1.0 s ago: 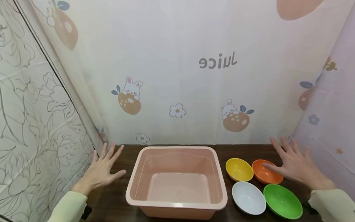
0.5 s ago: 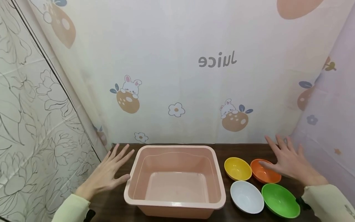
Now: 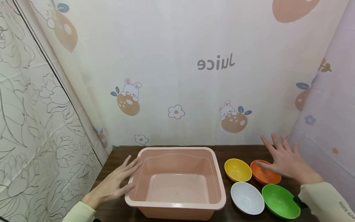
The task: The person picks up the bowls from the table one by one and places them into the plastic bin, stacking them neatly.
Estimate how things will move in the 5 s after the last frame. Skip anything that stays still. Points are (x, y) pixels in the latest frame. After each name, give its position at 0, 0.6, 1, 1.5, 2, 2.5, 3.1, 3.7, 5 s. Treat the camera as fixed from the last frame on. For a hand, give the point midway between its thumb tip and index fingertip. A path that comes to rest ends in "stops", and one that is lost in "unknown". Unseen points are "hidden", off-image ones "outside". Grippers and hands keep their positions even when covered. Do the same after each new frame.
yellow bowl: (238, 170) (238, 170) (238, 170) (238, 170) (238, 170) (238, 170) (235, 169) (235, 169) (233, 156)
right hand: (265, 149) (254, 150) (246, 154) (239, 159) (233, 163) (232, 169) (232, 173) (232, 174) (230, 161)

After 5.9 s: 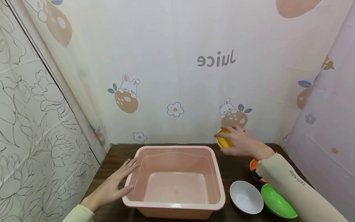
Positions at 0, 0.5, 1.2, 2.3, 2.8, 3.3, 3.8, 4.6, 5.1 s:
yellow bowl: (227, 139) (215, 139) (201, 143) (187, 150) (184, 152) (177, 156) (174, 161) (166, 166) (165, 167)
right hand: (224, 143) (212, 145) (197, 150) (184, 158) (179, 160) (173, 165) (170, 169) (164, 174) (163, 176)

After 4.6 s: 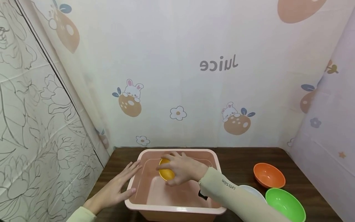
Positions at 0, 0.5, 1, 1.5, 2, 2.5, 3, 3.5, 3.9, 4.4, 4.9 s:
yellow bowl: (169, 169) (168, 171) (166, 173) (166, 174) (163, 177) (165, 179) (165, 180) stops
right hand: (167, 178) (166, 179) (163, 182) (162, 184) (159, 187) (161, 189) (162, 191) (163, 191) (162, 192) stops

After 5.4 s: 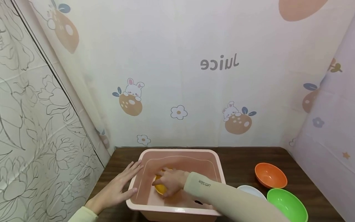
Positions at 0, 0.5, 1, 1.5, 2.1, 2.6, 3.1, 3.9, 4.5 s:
right hand: (161, 194) (161, 192) (161, 189) (164, 186) (170, 175) (179, 163) (193, 157) (223, 158) (239, 173)

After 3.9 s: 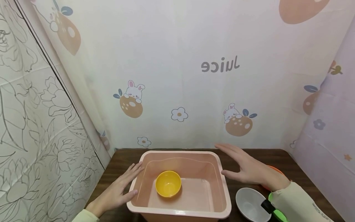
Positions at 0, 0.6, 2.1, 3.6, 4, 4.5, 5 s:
right hand: (224, 160) (241, 175) (242, 210) (243, 213) (245, 213) (244, 209) (244, 210)

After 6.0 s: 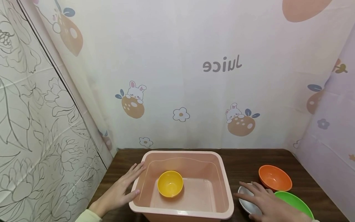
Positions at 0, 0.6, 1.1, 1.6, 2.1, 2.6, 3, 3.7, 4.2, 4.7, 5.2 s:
white bowl: (254, 201) (253, 192) (253, 180) (253, 171) (253, 165) (249, 159) (244, 155) (237, 154) (232, 153) (227, 153) (222, 153)
right hand: (245, 206) (247, 199) (248, 187) (248, 177) (247, 171) (244, 164) (240, 161) (233, 160) (227, 159) (223, 159) (219, 158)

